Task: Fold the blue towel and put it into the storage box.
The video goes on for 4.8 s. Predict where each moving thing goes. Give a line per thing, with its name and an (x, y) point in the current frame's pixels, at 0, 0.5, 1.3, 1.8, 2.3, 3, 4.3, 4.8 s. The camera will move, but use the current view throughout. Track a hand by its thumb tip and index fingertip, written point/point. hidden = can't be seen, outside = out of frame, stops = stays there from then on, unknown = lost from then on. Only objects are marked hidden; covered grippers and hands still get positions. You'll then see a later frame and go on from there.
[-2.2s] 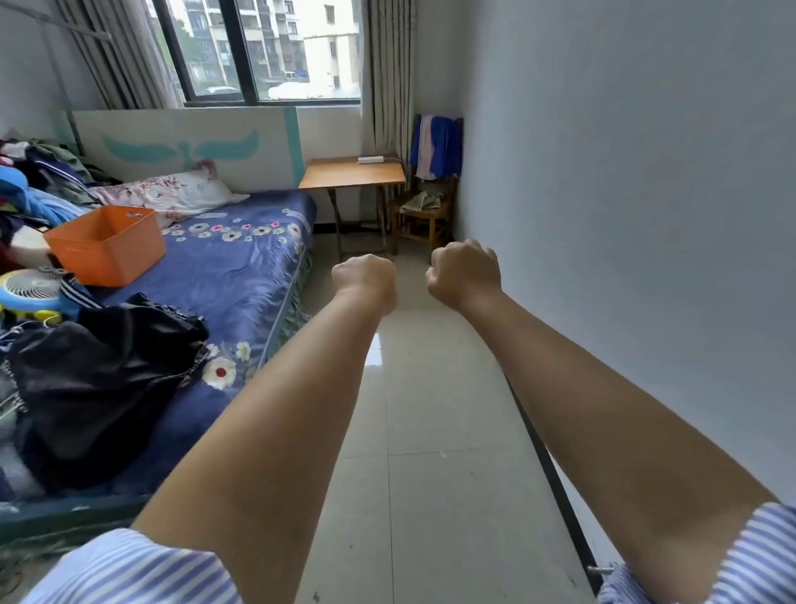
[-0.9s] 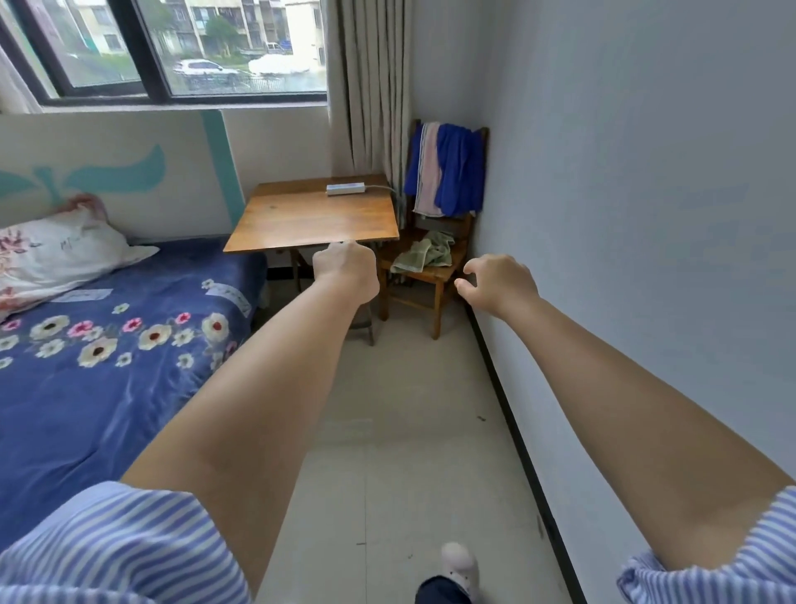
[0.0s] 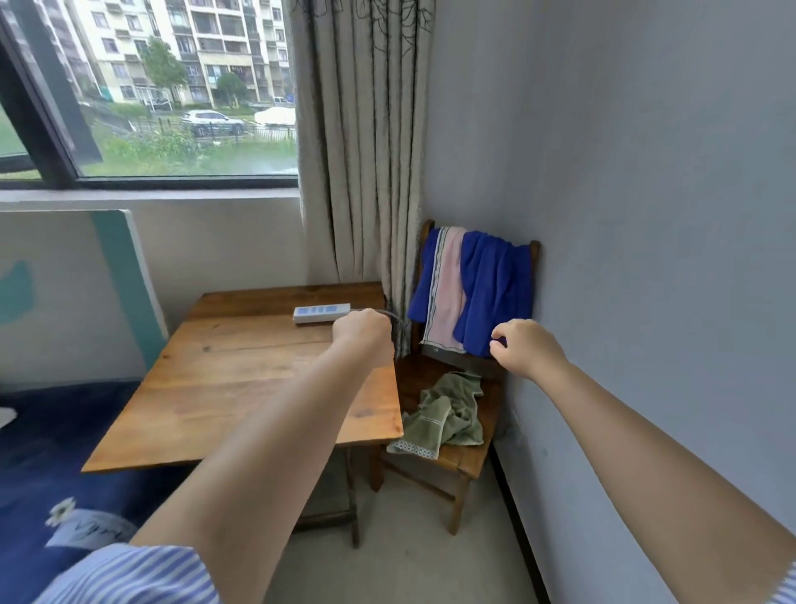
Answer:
blue towel: (494, 289) (494, 289) (494, 289) (498, 278) (494, 272) (457, 201) (277, 353) (282, 368)
left hand: (379, 337)/(377, 336) (425, 233)/(423, 241) (482, 242)/(481, 248) (484, 238)/(479, 246) (480, 228)/(476, 229) (421, 136)/(424, 136) (240, 344)/(238, 348) (273, 359)/(268, 368)
right hand: (494, 337)/(494, 333) (500, 243)/(501, 250) (506, 250)/(510, 256) (519, 253)/(521, 260) (529, 239)/(529, 246) (479, 154)/(477, 160) (301, 320)/(298, 321) (311, 347)/(309, 349)

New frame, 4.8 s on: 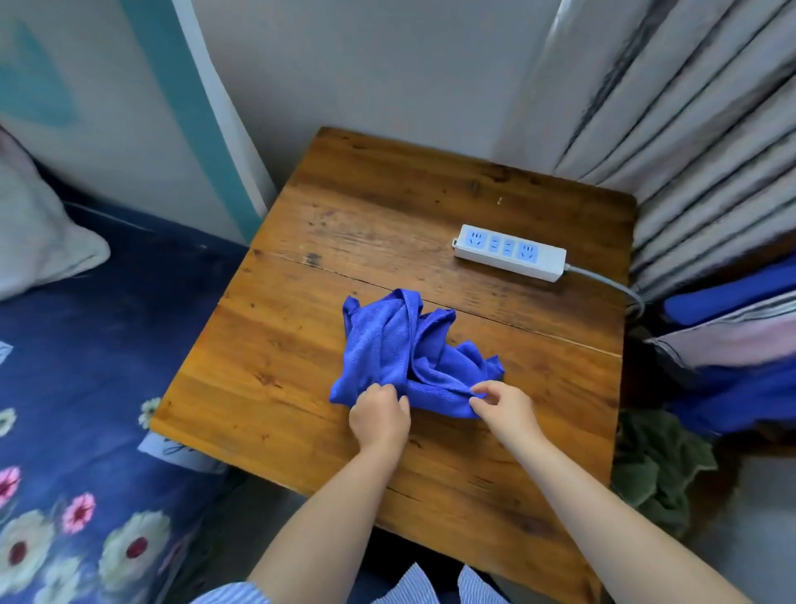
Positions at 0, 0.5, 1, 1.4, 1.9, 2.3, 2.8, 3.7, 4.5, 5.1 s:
blue towel: (408, 355) (397, 356) (344, 314) (293, 187) (297, 188) (312, 306) (322, 363) (332, 362) (321, 370) (322, 381)
left hand: (400, 388)/(387, 392) (325, 350)/(328, 353) (209, 217)/(201, 212) (167, 33)/(166, 28) (189, 152)/(184, 159) (204, 355)/(193, 366) (195, 432)/(190, 442) (281, 264)/(288, 248) (253, 317)/(263, 322) (267, 268)/(263, 274)
right hand: (472, 399)/(467, 392) (473, 350)/(469, 363) (535, 244)/(530, 268) (472, 17)/(467, 77) (436, 188)/(424, 206) (429, 416)/(426, 421) (424, 468)/(426, 464) (411, 267)/(412, 251) (431, 363)/(419, 371) (443, 306)/(442, 307)

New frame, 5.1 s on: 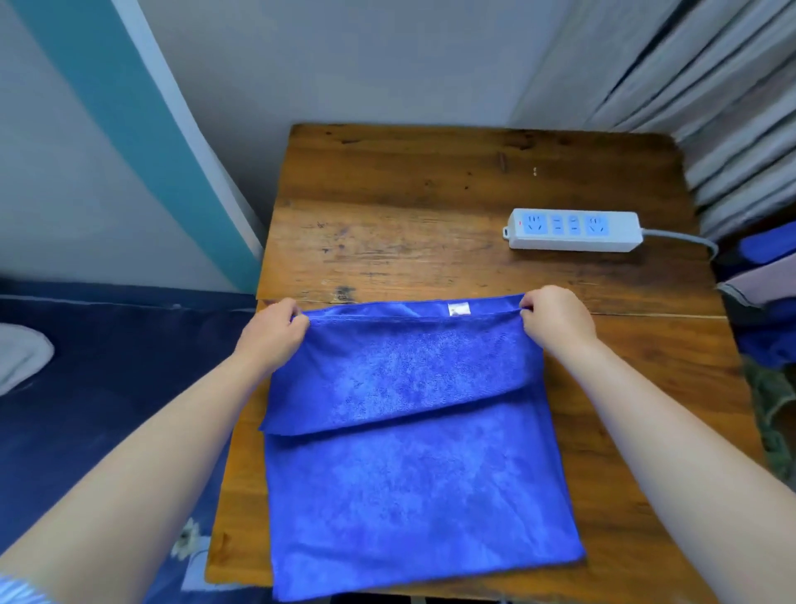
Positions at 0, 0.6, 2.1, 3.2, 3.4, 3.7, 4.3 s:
blue towel: (417, 438) (415, 424) (417, 424) (418, 424) (397, 365) (375, 68) (360, 253)
left hand: (296, 314)/(294, 325) (293, 303)/(293, 316) (308, 311)/(302, 314) (292, 294)/(296, 284) (249, 220)/(256, 229) outside outside
right hand: (530, 305)/(521, 305) (516, 288)/(513, 296) (518, 296)/(513, 295) (542, 293)/(528, 292) (567, 238)/(548, 235) outside outside

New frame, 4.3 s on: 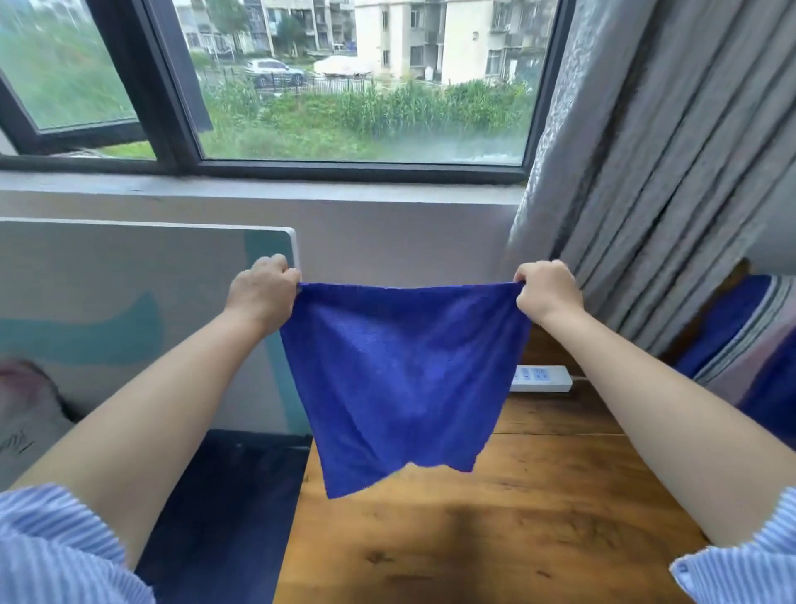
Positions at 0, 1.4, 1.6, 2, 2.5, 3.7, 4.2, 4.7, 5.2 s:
blue towel: (404, 374) (413, 454) (411, 467) (410, 478) (413, 466) (413, 466) (413, 466) (409, 481) (406, 494)
left hand: (290, 280)/(284, 282) (306, 540)/(313, 547) (301, 575)/(311, 581) (345, 573)/(324, 573) (391, 434)/(385, 421) (382, 433)/(375, 406) (369, 603)/(381, 553) outside (333, 570)/(330, 570)
right hand: (533, 288)/(516, 280) (513, 551)/(505, 544) (513, 576)/(503, 568) (492, 579)/(497, 572) (432, 422)/(425, 399) (472, 420)/(474, 399) (467, 586)/(466, 540) outside/(478, 589) (481, 595)/(473, 598)

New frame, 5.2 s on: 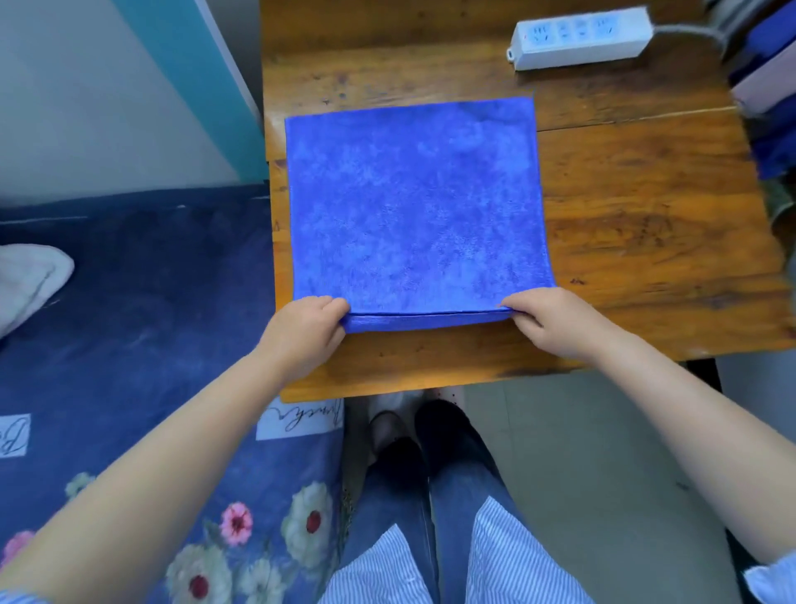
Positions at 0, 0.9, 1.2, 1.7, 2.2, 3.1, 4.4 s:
blue towel: (418, 218) (409, 267) (408, 258) (410, 256) (408, 250) (408, 250) (402, 260)
left hand: (336, 314)/(333, 313) (293, 238)/(294, 248) (291, 212)/(292, 214) (299, 199)/(301, 206) (302, 213)/(281, 184) (373, 281)/(354, 245) (438, 282)/(427, 242)
right hand: (515, 312)/(503, 315) (530, 202)/(509, 206) (513, 181)/(500, 181) (502, 177)/(498, 180) (500, 185)/(526, 151) (457, 268)/(469, 232) (523, 280)/(536, 277)

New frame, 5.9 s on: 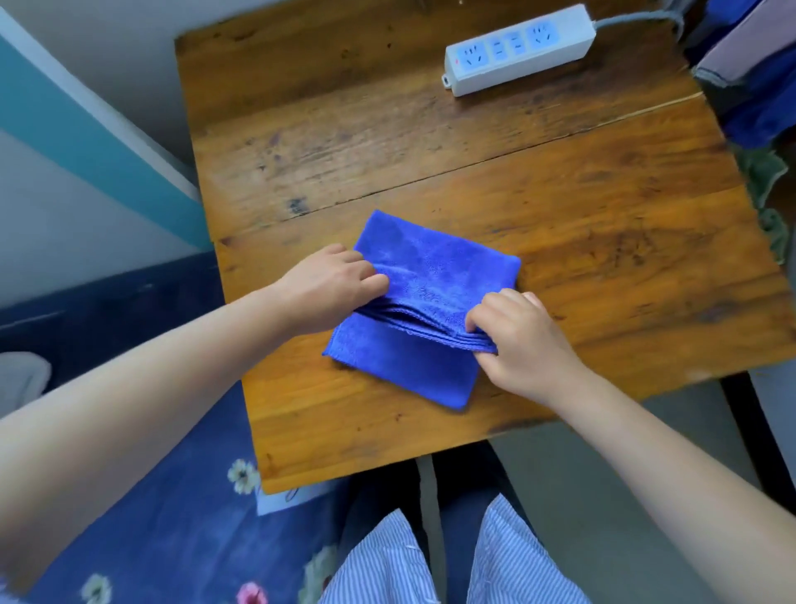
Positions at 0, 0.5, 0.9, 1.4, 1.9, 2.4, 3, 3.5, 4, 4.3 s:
blue towel: (425, 305) (421, 321) (419, 333) (420, 330) (420, 330) (410, 331) (423, 327) (329, 438) outside hidden
left hand: (327, 303)/(349, 296) (334, 342)/(352, 336) (331, 364)/(328, 358) (404, 285)/(398, 245) (386, 299)/(364, 251) (345, 347)/(325, 353) (349, 354)/(336, 355) (303, 500)/(293, 507) outside unknown
right hand: (492, 347)/(480, 335) (468, 422)/(456, 415) (454, 400)/(455, 403) (437, 305)/(444, 267) (494, 303)/(519, 265) (408, 268)/(400, 240) (400, 256)/(384, 255) (308, 366)/(287, 381) outside unknown

